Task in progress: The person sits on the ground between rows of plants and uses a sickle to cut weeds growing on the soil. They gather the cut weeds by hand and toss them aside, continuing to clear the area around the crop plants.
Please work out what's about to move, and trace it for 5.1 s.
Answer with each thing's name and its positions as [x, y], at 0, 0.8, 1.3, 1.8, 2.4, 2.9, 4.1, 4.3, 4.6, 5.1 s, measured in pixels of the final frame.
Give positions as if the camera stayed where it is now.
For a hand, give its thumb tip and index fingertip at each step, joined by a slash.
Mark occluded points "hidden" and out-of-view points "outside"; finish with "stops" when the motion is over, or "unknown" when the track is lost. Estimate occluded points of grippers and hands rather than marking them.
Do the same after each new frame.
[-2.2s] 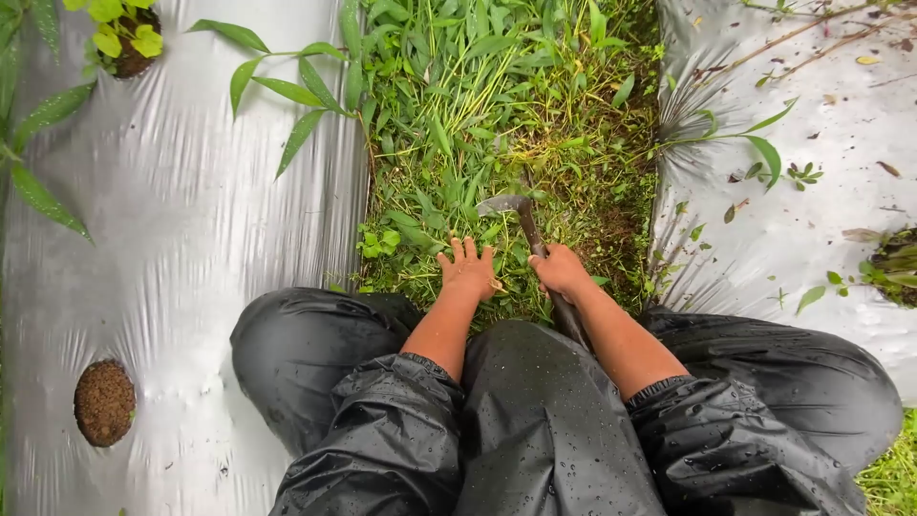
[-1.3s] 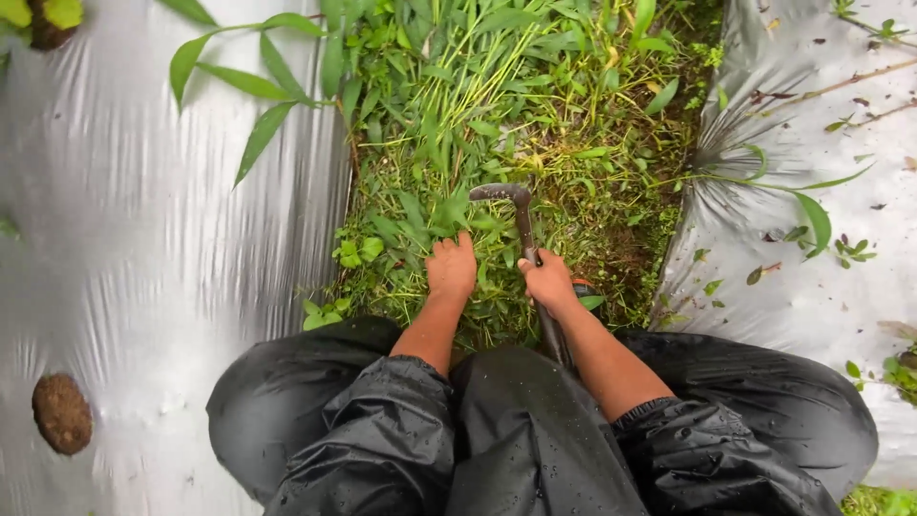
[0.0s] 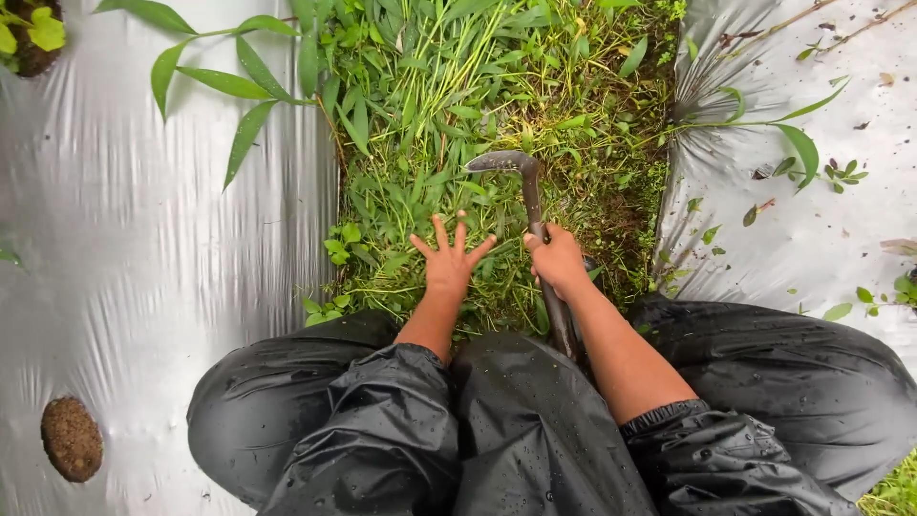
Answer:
sickle with wooden handle: [536, 221] [533, 217] [513, 236] [521, 214] [469, 115] [514, 179] [530, 179] [527, 226] [524, 238] [521, 221]
large bundle of cut leafy weeds: [437, 151] [437, 151] [449, 175] [446, 132] [425, 136] [462, 126] [486, 122] [499, 148] [505, 153] [501, 128]
left hand: [451, 280]/[489, 239] [445, 254]/[387, 203] [445, 215]/[429, 211] [455, 177]/[408, 160] [474, 254]/[427, 207] [475, 242]/[423, 205] [466, 238]/[421, 213] [473, 227]/[425, 228] [468, 224]/[425, 230] [450, 199]/[413, 197]
right hand: [530, 236]/[545, 232] [527, 229]/[543, 224] [510, 254]/[524, 233] [519, 233]/[534, 211] [478, 143]/[490, 109] [520, 204]/[529, 169] [540, 205]/[547, 174] [535, 255]/[538, 228] [528, 265]/[539, 228] [519, 248]/[536, 210]

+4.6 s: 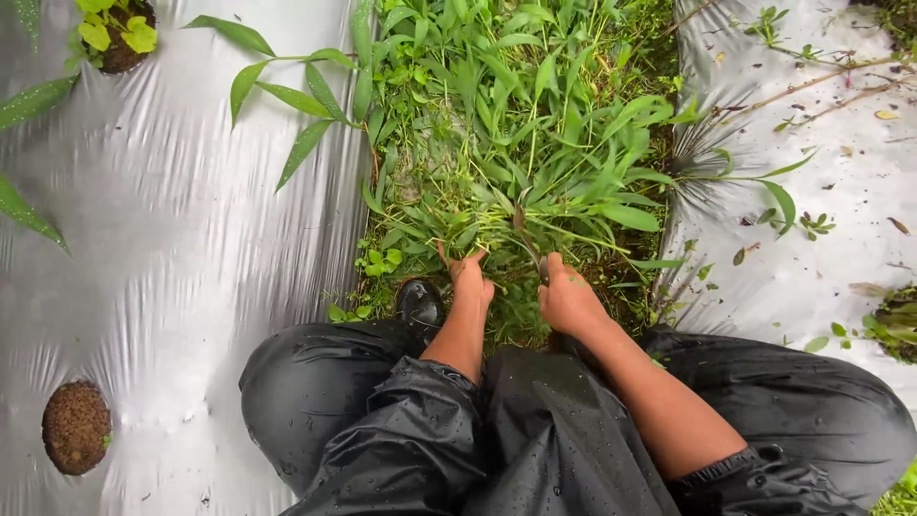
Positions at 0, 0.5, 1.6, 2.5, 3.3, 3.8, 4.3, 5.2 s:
sickle with wooden handle: [542, 264] [543, 245] [553, 223] [555, 199] [553, 252] [737, 343] outside outside
large bundle of cut leafy weeds: [530, 186] [533, 161] [529, 149] [540, 125] [498, 134] [667, 114] outside outside
left hand: [484, 250]/[441, 254] [476, 223]/[439, 220] [485, 191]/[449, 201] [478, 169]/[436, 177] [443, 170]/[367, 168] [506, 169]/[480, 156] outside outside
right hand: [544, 288]/[555, 256] [541, 270]/[557, 237] [554, 248]/[569, 213] [545, 224]/[568, 190] [542, 290]/[571, 220] [710, 386]/[768, 285] outside outside

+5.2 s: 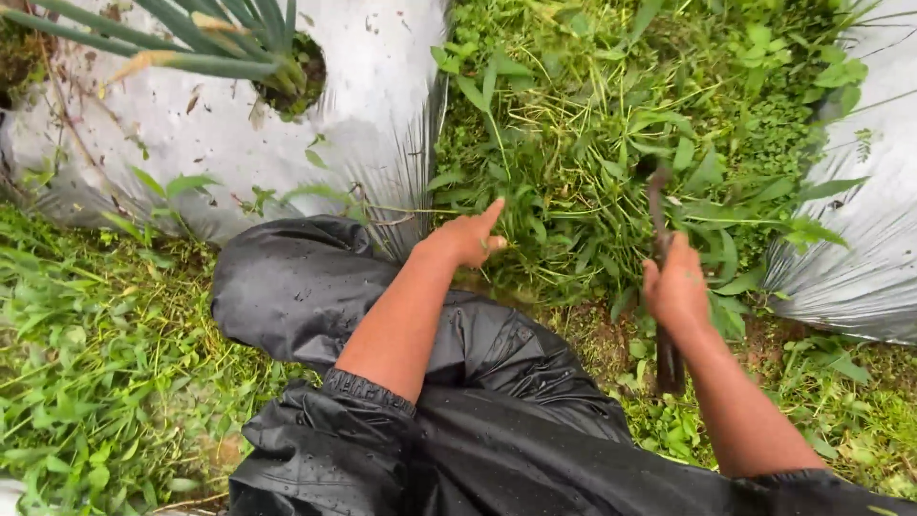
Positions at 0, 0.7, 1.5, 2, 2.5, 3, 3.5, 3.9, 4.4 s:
sickle with wooden handle: [662, 247] [593, 272] [351, 248] [152, 348] [245, 295] [225, 293] [215, 318] [226, 318] [248, 321]
large bundle of cut leafy weeds: [609, 165] [622, 178] [449, 177] hidden hidden hidden hidden hidden hidden
left hand: [503, 249]/[497, 207] [458, 217]/[458, 191] [75, 355]/[86, 320] [223, 418]/[230, 420] [246, 337]/[207, 350] [225, 300]/[207, 339] [270, 342]/[244, 345] [264, 357]/[249, 348] [275, 343]/[262, 341]
right hand: [642, 270]/[663, 249] [595, 300]/[599, 277] [382, 289]/[349, 228] [159, 371]/[157, 344] [242, 317]/[253, 287] [225, 317]/[231, 282] [221, 332]/[212, 302] [233, 332]/[224, 302] [259, 330]/[246, 307]

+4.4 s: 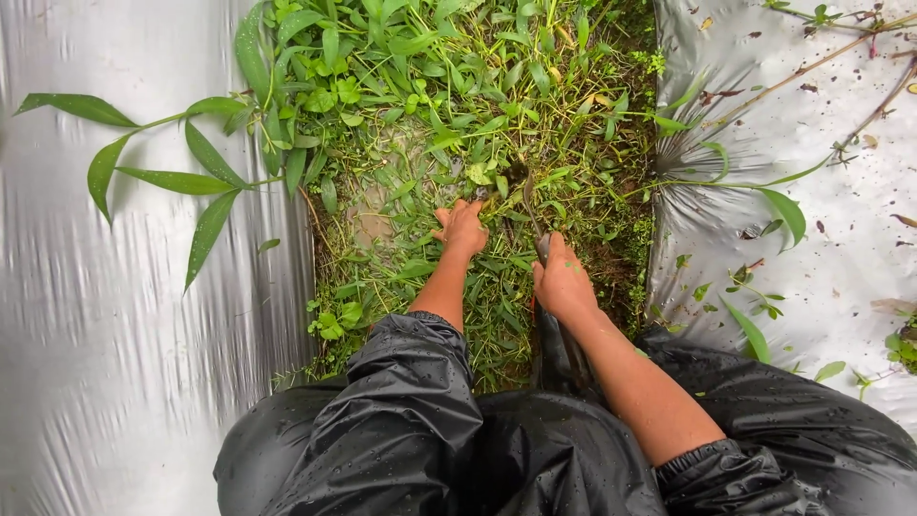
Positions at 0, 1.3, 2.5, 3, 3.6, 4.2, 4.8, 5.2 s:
sickle with wooden handle: [543, 244] [546, 261] [544, 268] [523, 267] [504, 265] [495, 259] [503, 252] [493, 250]
small tuft of grass weeds: [480, 201] [478, 213] [442, 215] [429, 221] [425, 225] [410, 222] stops
left hand: [485, 232]/[481, 210] [482, 230]/[476, 218] [444, 233]/[429, 212] [440, 233]/[425, 223] [446, 234]/[419, 229] [434, 226]/[400, 229] [426, 234]/[392, 228] [418, 250]/[412, 251]
right hand: [537, 263]/[557, 234] [538, 280]/[554, 260] [535, 285]/[548, 267] [510, 282]/[520, 269] [494, 276]/[503, 264] [483, 269]/[491, 266] [490, 262]/[502, 252] [482, 257]/[487, 252]

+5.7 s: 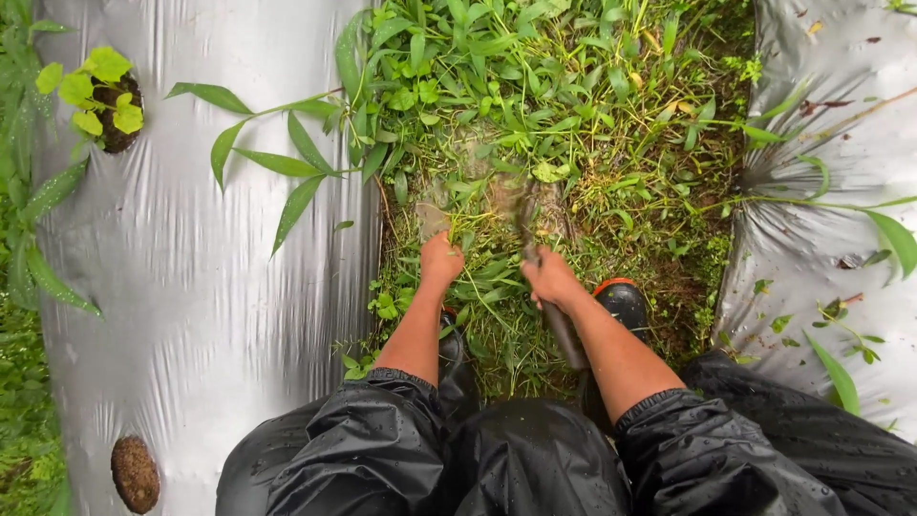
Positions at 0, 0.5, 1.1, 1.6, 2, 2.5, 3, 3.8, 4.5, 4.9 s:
sickle with wooden handle: [532, 254] [539, 296] [591, 297] [590, 294] [587, 293] [588, 288] [589, 297] [607, 300] [597, 312] [611, 309]
small tuft of grass weeds: [457, 232] [461, 283] [479, 300] hidden hidden hidden hidden hidden hidden hidden
left hand: [456, 251]/[448, 241] [454, 308]/[448, 298] [574, 338]/[539, 301] [540, 289]/[525, 239] [537, 271]/[519, 258] [528, 257]/[519, 265] [523, 272]/[516, 277] [574, 299]/[538, 251] [521, 272]/[521, 271] [509, 304]/[507, 295]
right hand: [523, 264]/[531, 259] [537, 315]/[548, 303] [575, 312]/[589, 299] [576, 311]/[590, 299] [574, 309]/[594, 295] [567, 307]/[582, 291] [574, 316]/[586, 301] [590, 318]/[617, 302] [585, 332]/[604, 318] [599, 330]/[622, 317]

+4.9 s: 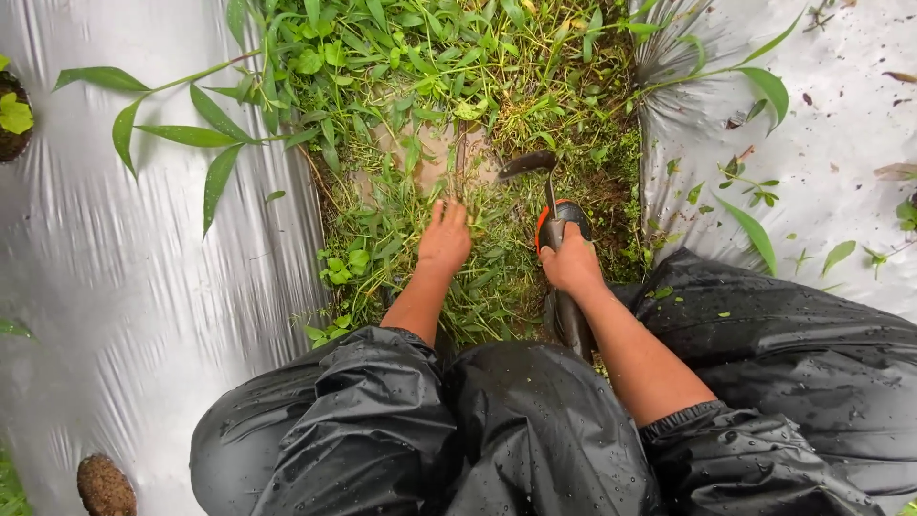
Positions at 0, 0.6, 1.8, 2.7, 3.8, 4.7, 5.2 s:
sickle with wooden handle: [553, 226] [548, 236] [527, 271] [530, 238] [520, 251] [543, 253] [540, 254]
left hand: [459, 246]/[456, 239] [474, 254]/[465, 226] [466, 256]/[465, 260] [454, 232]/[458, 236] [462, 243]/[460, 246] [471, 266]/[467, 274] [467, 264]/[468, 261]
right hand: [546, 248]/[566, 233] [538, 256]/[554, 243] [529, 293]/[533, 275] [525, 258]/[538, 238] [518, 275]/[524, 250] [540, 276]/[552, 257] [539, 276]/[553, 239]

